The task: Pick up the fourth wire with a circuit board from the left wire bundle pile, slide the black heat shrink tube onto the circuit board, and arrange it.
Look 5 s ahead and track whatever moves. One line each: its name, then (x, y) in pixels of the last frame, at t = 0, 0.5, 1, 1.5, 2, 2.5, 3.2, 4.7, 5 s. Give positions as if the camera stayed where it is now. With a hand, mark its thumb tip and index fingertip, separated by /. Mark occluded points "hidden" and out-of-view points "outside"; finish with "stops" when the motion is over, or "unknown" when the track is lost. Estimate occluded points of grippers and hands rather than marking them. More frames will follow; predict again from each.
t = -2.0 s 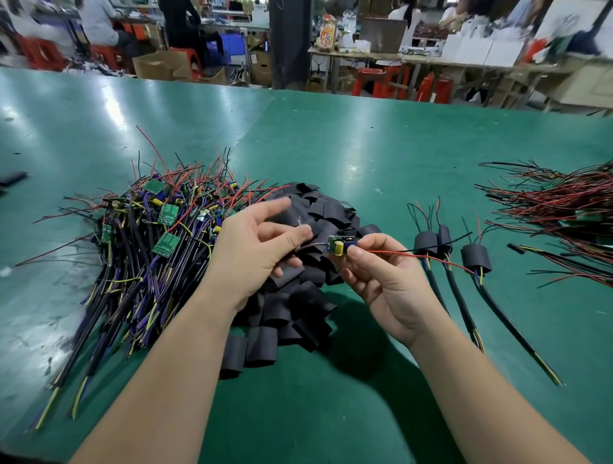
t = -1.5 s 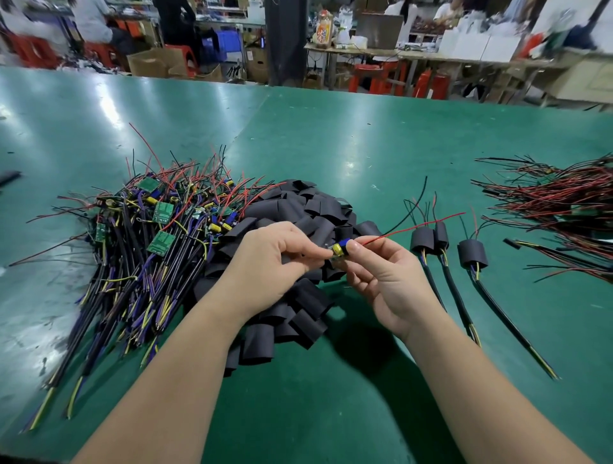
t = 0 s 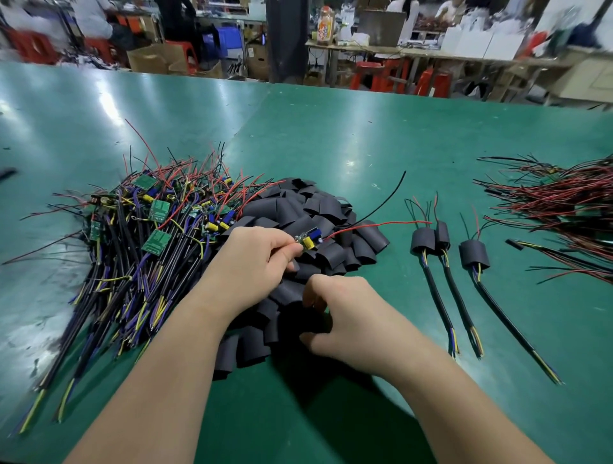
wire with circuit board: (309, 239) (305, 240) (304, 238) (307, 251) (327, 279) (327, 278) (313, 255) (331, 267) (330, 267)
black heat shrink tube: (308, 328) (312, 326) (315, 325) (357, 305) (466, 204) (465, 208) (474, 205) (350, 260) (344, 263)
left hand: (296, 243)/(301, 251) (292, 244)/(295, 254) (291, 242)/(295, 251) (294, 253)/(298, 264) (312, 281)/(313, 298) (312, 280)/(314, 302) (305, 259)/(306, 281) (320, 274)/(323, 284) (321, 273)/(323, 282)
right hand: (297, 332)/(307, 301) (306, 331)/(323, 312) (309, 342)/(310, 322) (358, 329)/(341, 303) (475, 206)/(465, 187) (475, 206)/(458, 185) (487, 202)/(462, 181) (358, 270)/(355, 245) (347, 275)/(345, 247)

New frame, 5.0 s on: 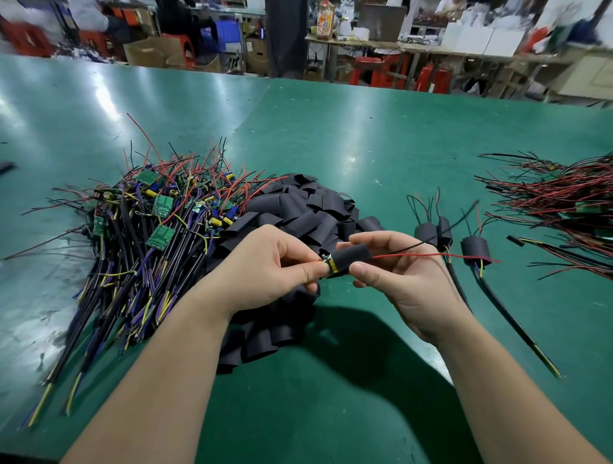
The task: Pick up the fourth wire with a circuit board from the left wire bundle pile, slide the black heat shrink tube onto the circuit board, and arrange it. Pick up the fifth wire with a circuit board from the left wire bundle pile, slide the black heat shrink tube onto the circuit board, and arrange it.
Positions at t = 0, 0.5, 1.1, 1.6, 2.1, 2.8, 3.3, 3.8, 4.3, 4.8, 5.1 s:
wire with circuit board: (334, 262) (335, 263) (338, 246) (346, 241) (450, 215) (443, 245) (448, 246) (454, 246) (461, 246) stops
black heat shrink tube: (350, 258) (339, 262) (340, 246) (349, 240) (450, 212) (443, 244) (448, 244) (454, 244) (461, 245) stops
wire with circuit board: hidden hidden hidden hidden hidden (214, 220) (218, 220) (223, 225) (318, 224) (340, 241) (344, 247)
left hand: (325, 268)/(327, 277) (325, 268)/(321, 285) (326, 253)/(323, 260) (320, 250)/(322, 246) (301, 226)/(311, 238) (218, 228)/(202, 215) (213, 221)/(213, 226) (226, 230)/(211, 217) (314, 233)/(321, 200) (326, 243)/(317, 253) (330, 247)/(329, 263)
right hand: (352, 270)/(349, 243) (336, 278)/(334, 238) (338, 262)/(342, 219) (348, 254)/(352, 227) (450, 212)/(457, 206) (424, 247)/(424, 238) (410, 247)/(405, 245) (404, 246)/(396, 248) (353, 252)/(337, 236) (353, 244)/(346, 234) (353, 241)/(349, 245)

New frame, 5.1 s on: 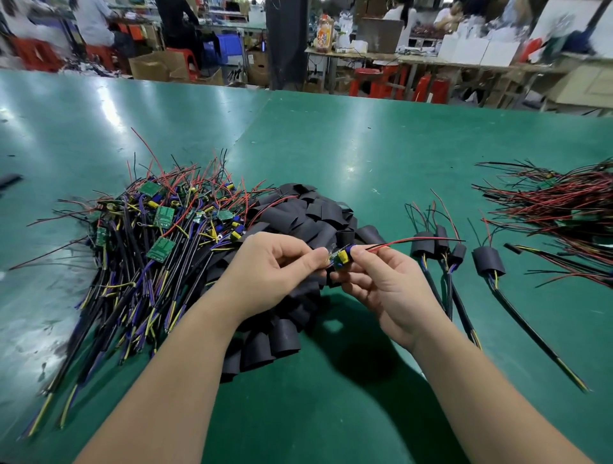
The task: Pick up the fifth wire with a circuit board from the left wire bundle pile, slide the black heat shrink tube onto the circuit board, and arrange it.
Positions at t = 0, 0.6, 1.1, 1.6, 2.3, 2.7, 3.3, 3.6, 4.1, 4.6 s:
wire with circuit board: (342, 256) (325, 252) (310, 242) (307, 238) (331, 246) (340, 250) (341, 257) (346, 257) (356, 247) (357, 241)
black heat shrink tube: hidden hidden (296, 313) (441, 212) (420, 220) (376, 239) (360, 250) (352, 255) (366, 247) (367, 241)
left hand: (328, 256)/(327, 272) (314, 260)/(306, 277) (297, 246)/(287, 265) (293, 243)/(289, 261) (315, 253)/(311, 270) (326, 256)/(317, 274) (328, 264)/(323, 274) (325, 257)/(326, 269) (328, 251)/(341, 237) (329, 244)/(336, 237)
right hand: (350, 250)/(346, 254) (317, 274)/(334, 260) (281, 314)/(293, 292) (430, 223)/(453, 186) (418, 230)/(426, 208) (378, 247)/(375, 238) (361, 258)/(361, 241) (352, 271)/(355, 242) (365, 255)/(360, 237) (369, 242)/(357, 236)

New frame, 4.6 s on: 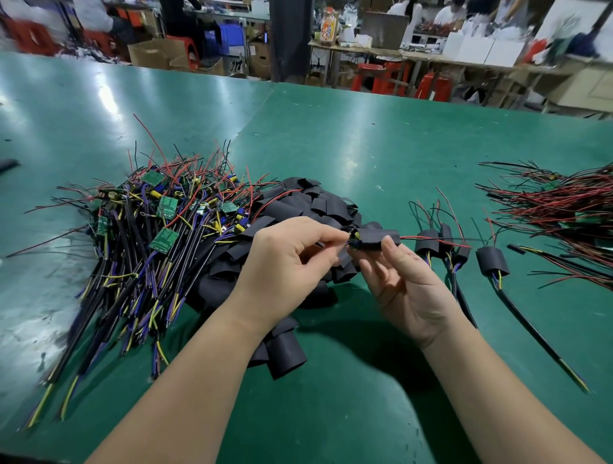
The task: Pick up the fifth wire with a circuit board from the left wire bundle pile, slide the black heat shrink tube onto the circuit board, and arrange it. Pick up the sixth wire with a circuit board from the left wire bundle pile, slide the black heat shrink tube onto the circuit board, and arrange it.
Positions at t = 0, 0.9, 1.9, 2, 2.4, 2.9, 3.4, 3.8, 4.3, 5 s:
wire with circuit board: (366, 238) (368, 238) (371, 254) (372, 252) (372, 263) (379, 241) (450, 252) (451, 252) (460, 255) (460, 255)
black heat shrink tube: (376, 238) (379, 238) (377, 253) (378, 251) (375, 263) (381, 241) (450, 250) (451, 250) (460, 253) (460, 253)
wire with circuit board: hidden hidden hidden hidden hidden hidden hidden (212, 225) (319, 254) (337, 248)
left hand: (337, 240)/(344, 233) (331, 232)/(345, 230) (346, 262)/(348, 264) (347, 257)/(350, 263) (348, 262)/(351, 271) (341, 242)/(340, 251) (252, 214)/(253, 204) (214, 225)/(199, 212) (332, 260)/(329, 181) (334, 253)/(334, 240)
right hand: (378, 240)/(366, 232) (385, 239)/(370, 232) (364, 269)/(372, 241) (364, 272)/(372, 237) (358, 282)/(363, 248) (374, 249)/(366, 234) (449, 252)/(458, 250) (433, 254)/(428, 249) (346, 262)/(330, 247) (369, 238)/(368, 243)

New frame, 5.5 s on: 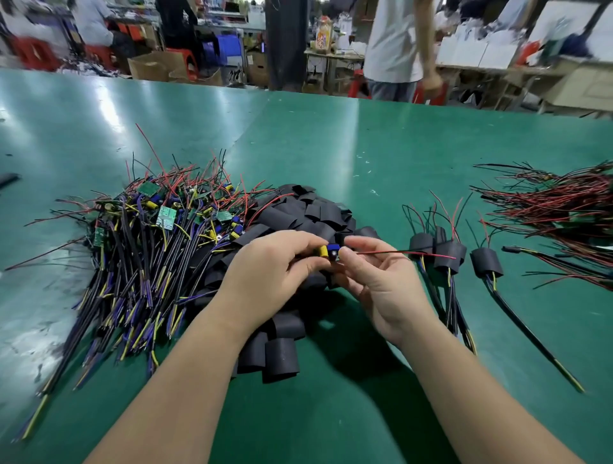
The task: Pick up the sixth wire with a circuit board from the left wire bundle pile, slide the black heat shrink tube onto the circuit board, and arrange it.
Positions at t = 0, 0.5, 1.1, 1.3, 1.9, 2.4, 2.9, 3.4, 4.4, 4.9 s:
wire with circuit board: (330, 252) (306, 226) (309, 233) (312, 249) (308, 245) (301, 232) (300, 230) (299, 228) (334, 243) (334, 247)
black heat shrink tube: hidden (310, 305) (341, 293) (441, 229) (441, 221) (437, 223) (444, 216) (441, 221) (362, 239) (360, 244)
left hand: (325, 259)/(326, 242) (304, 234)/(300, 220) (308, 242)/(305, 233) (308, 256)/(306, 247) (300, 249)/(306, 243) (293, 237)/(296, 231) (292, 234)/(295, 229) (291, 232)/(295, 227) (328, 249)/(328, 239) (327, 251)/(331, 243)
right hand: (341, 254)/(346, 246) (297, 310)/(293, 286) (337, 303)/(325, 285) (436, 237)/(425, 207) (450, 218)/(440, 206) (446, 225)/(437, 206) (452, 222)/(445, 204) (449, 227)/(442, 205) (365, 254)/(367, 226) (364, 258)/(368, 234)

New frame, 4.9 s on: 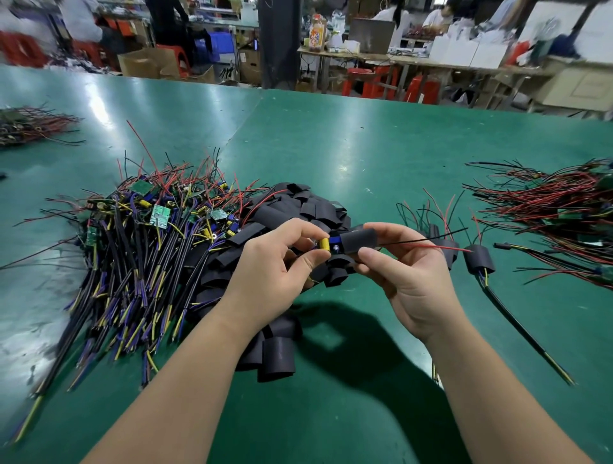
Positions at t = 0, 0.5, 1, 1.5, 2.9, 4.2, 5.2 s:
wire with circuit board: (331, 245) (329, 245) (333, 250) (344, 250) stops
black heat shrink tube: (357, 241) (353, 244) (355, 248) (369, 247) (367, 244) (370, 244) (372, 241)
left hand: (324, 249)/(328, 241) (324, 250)/(329, 241) (336, 266)/(335, 235) (308, 285)/(331, 271) (317, 259)/(333, 243) (318, 273)/(340, 248) (325, 257)/(334, 271)
right hand: (361, 255)/(365, 232) (355, 261)/(356, 233) (353, 261)/(358, 243) (361, 249)/(381, 241) (361, 254)/(363, 234) (362, 247)/(366, 236) (366, 257)/(359, 228)

